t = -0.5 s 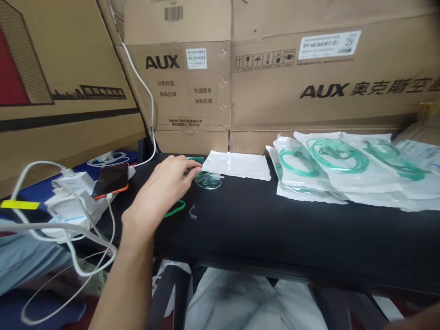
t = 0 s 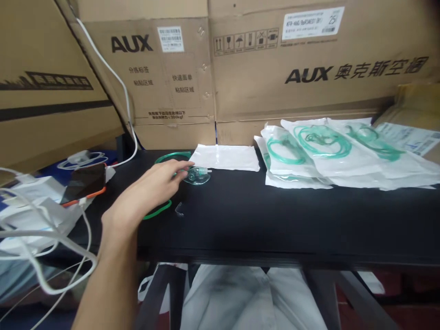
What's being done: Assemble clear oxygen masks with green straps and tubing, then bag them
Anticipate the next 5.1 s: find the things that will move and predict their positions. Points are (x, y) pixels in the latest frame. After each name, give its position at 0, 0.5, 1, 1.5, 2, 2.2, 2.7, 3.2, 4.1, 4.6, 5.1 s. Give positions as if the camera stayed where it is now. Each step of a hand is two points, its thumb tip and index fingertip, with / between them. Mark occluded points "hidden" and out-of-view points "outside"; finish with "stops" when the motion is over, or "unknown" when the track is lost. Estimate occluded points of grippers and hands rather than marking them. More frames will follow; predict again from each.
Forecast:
clear oxygen mask: (197, 175) (200, 182) (207, 190) (239, 197) (250, 194) (250, 195) (249, 198) (248, 197) (262, 165) (266, 170) (274, 167)
small metal nose clip: (179, 209) (179, 209) (179, 214) (220, 192) (234, 195) hidden hidden hidden (250, 159) (259, 158) (265, 164)
left hand: (185, 172)/(191, 165) (180, 193)/(184, 193) (174, 218)/(181, 212) (214, 190)/(215, 195) (230, 191)/(233, 194) (234, 195)/(236, 196) (231, 197)/(235, 200) (235, 196)/(235, 195) (249, 155)/(241, 172) (259, 155)/(257, 172) (262, 167)/(271, 154)

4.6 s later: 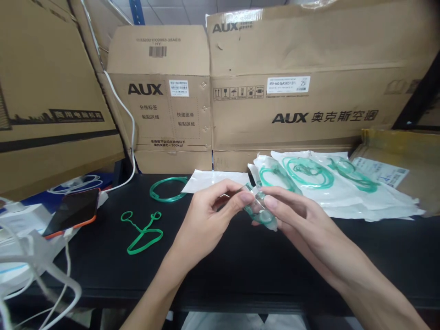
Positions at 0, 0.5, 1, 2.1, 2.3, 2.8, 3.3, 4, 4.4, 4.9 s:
clear oxygen mask: (260, 207) (267, 205) (269, 207) (263, 212) (262, 215) (261, 219) (263, 216) (261, 214) (260, 213) (257, 214)
small metal nose clip: (254, 193) (260, 199) (260, 199) (260, 197) (261, 197) (264, 195) (263, 193) (263, 193) (261, 195) (260, 200)
left hand: (253, 194)/(252, 208) (257, 203)/(264, 192) (254, 200)/(256, 200) (253, 187)/(255, 211) (253, 187)/(254, 212) (258, 189)/(265, 217) (255, 187)/(271, 207) (256, 192)/(274, 201) (253, 191)/(268, 207) (256, 196)/(260, 208)
right hand: (264, 199)/(253, 193) (261, 206)/(261, 197) (261, 207)/(263, 202) (274, 192)/(263, 201) (272, 194)/(260, 200) (274, 197)/(264, 203) (278, 196)/(272, 205) (274, 193)/(262, 197) (276, 194)/(270, 206) (264, 198)/(261, 211)

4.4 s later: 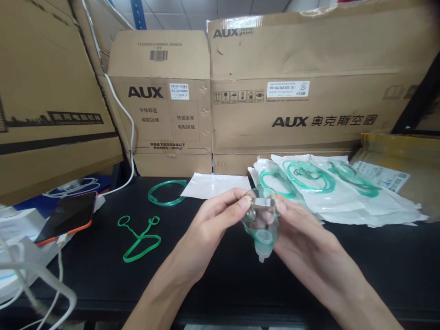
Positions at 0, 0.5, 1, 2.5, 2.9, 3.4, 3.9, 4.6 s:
clear oxygen mask: (262, 221) (259, 222) (265, 229) (261, 221) (252, 220) (261, 211) (259, 207) (258, 207)
small metal nose clip: (263, 202) (263, 207) (263, 215) (251, 209) (246, 208) (256, 199) stops
green elastic strap: (140, 240) (140, 240) (140, 240) (187, 237) (226, 243) (227, 240) (234, 246) (235, 249)
left hand: (255, 197)/(271, 215) (258, 203)/(262, 215) (270, 223)/(262, 228) (195, 217)/(196, 226) (233, 217)/(237, 225) (244, 210)/(240, 208) (254, 218)/(251, 218) (256, 222)/(249, 209)
right hand: (278, 201)/(273, 214) (266, 204)/(263, 218) (265, 206)/(263, 224) (256, 225)/(251, 208) (248, 219)/(238, 211) (258, 210)/(247, 202) (258, 210)/(251, 194) (256, 210)/(251, 196)

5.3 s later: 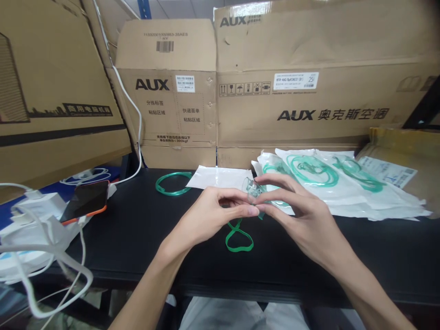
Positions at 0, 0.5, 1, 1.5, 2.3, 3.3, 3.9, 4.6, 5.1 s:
clear oxygen mask: (256, 194) (258, 201) (260, 208) (256, 212) (261, 200) (263, 195) (261, 199) (268, 220) (266, 224)
green elastic strap: (239, 235) (238, 236) (238, 244) (251, 243) (250, 239) (255, 232) (252, 232) (255, 243) (253, 258)
left hand: (262, 210)/(261, 210) (260, 199)/(250, 221) (257, 203)/(242, 222) (254, 208)/(241, 225) (214, 246)/(212, 237) (242, 198)/(244, 200) (247, 200)/(249, 193) (253, 206)/(254, 202) (250, 200)/(259, 203)
right hand: (260, 202)/(255, 206) (261, 204)/(259, 212) (273, 193)/(273, 203) (285, 184)/(285, 189) (254, 210)/(253, 190) (263, 211)/(263, 180) (250, 220)/(258, 192) (259, 204)/(260, 205) (262, 209)/(262, 207)

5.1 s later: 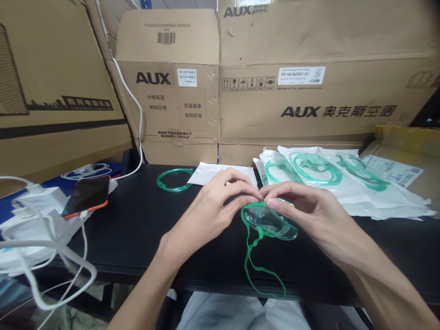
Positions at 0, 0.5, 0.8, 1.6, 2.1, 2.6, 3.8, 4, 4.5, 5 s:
clear oxygen mask: (269, 221) (272, 226) (269, 227) (260, 241) (244, 196) (258, 192) (287, 190) (291, 194) (266, 207) (257, 213)
green elastic strap: (256, 255) (253, 254) (247, 248) (237, 246) (237, 205) (251, 180) (265, 211) (275, 217) (272, 233) (252, 228)
coiled green tubing: (175, 180) (175, 180) (175, 180) (175, 180) (175, 180) (175, 180) (194, 225) (225, 238) (229, 242) (230, 246)
left hand: (254, 197)/(263, 200) (254, 200)/(261, 208) (251, 201)/(259, 212) (267, 214)/(264, 215) (248, 177)/(245, 180) (256, 183)/(254, 190) (222, 248)/(229, 246) (252, 238)/(251, 237) (218, 211)/(215, 212) (225, 205)/(224, 203)
right hand: (266, 206)/(265, 204) (277, 194)/(279, 199) (290, 183)/(292, 187) (269, 195)/(268, 201) (259, 190)/(254, 196) (265, 186)/(260, 182) (286, 189)/(286, 175) (285, 194)/(285, 179) (261, 215)/(261, 194) (247, 218)/(250, 208)

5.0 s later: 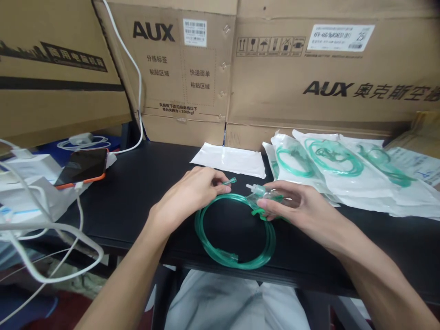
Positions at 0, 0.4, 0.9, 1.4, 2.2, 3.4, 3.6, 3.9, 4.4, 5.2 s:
clear oxygen mask: (267, 199) (258, 220) (260, 196) (257, 195) (267, 196) (270, 200) (269, 197) (274, 189) (275, 188) (273, 196)
green elastic strap: (260, 214) (257, 237) (259, 216) (263, 213) (276, 214) (281, 225) (282, 221) (291, 213) (284, 209) (293, 224)
coiled green tubing: (235, 231) (231, 230) (247, 222) (247, 221) (239, 221) (239, 224) (238, 224) (240, 225) (245, 228) (246, 227)
left hand: (230, 188)/(228, 186) (225, 195)/(226, 193) (233, 195)/(231, 190) (239, 195)/(242, 191) (248, 187)/(253, 191) (246, 186)/(254, 192) (245, 184)/(253, 194) (255, 187)/(254, 199) (255, 187)/(257, 198) (259, 186)/(260, 190)
right hand: (257, 203)/(258, 193) (253, 226)/(251, 211) (255, 205)/(257, 189) (253, 203)/(256, 190) (260, 196)/(261, 184) (264, 202)/(272, 212) (263, 198)/(261, 191) (271, 197)/(265, 182) (274, 195)/(266, 179) (271, 193)/(274, 206)

